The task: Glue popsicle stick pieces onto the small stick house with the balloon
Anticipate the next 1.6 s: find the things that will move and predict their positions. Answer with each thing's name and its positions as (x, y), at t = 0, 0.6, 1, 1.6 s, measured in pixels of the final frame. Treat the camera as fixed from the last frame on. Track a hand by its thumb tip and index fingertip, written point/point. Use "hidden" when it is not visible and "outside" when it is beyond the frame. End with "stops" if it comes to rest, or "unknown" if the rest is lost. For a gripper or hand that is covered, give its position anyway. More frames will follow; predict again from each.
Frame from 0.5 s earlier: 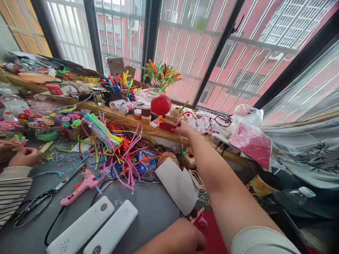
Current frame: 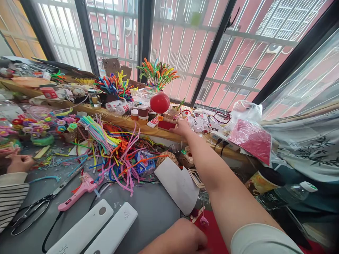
left hand: outside/(195, 248) outside/(195, 248) (204, 250)/(197, 250) (197, 217)/(196, 216)
right hand: (170, 130)/(175, 125) (171, 125)/(176, 123) (172, 126)/(176, 123) (218, 232)/(230, 205)

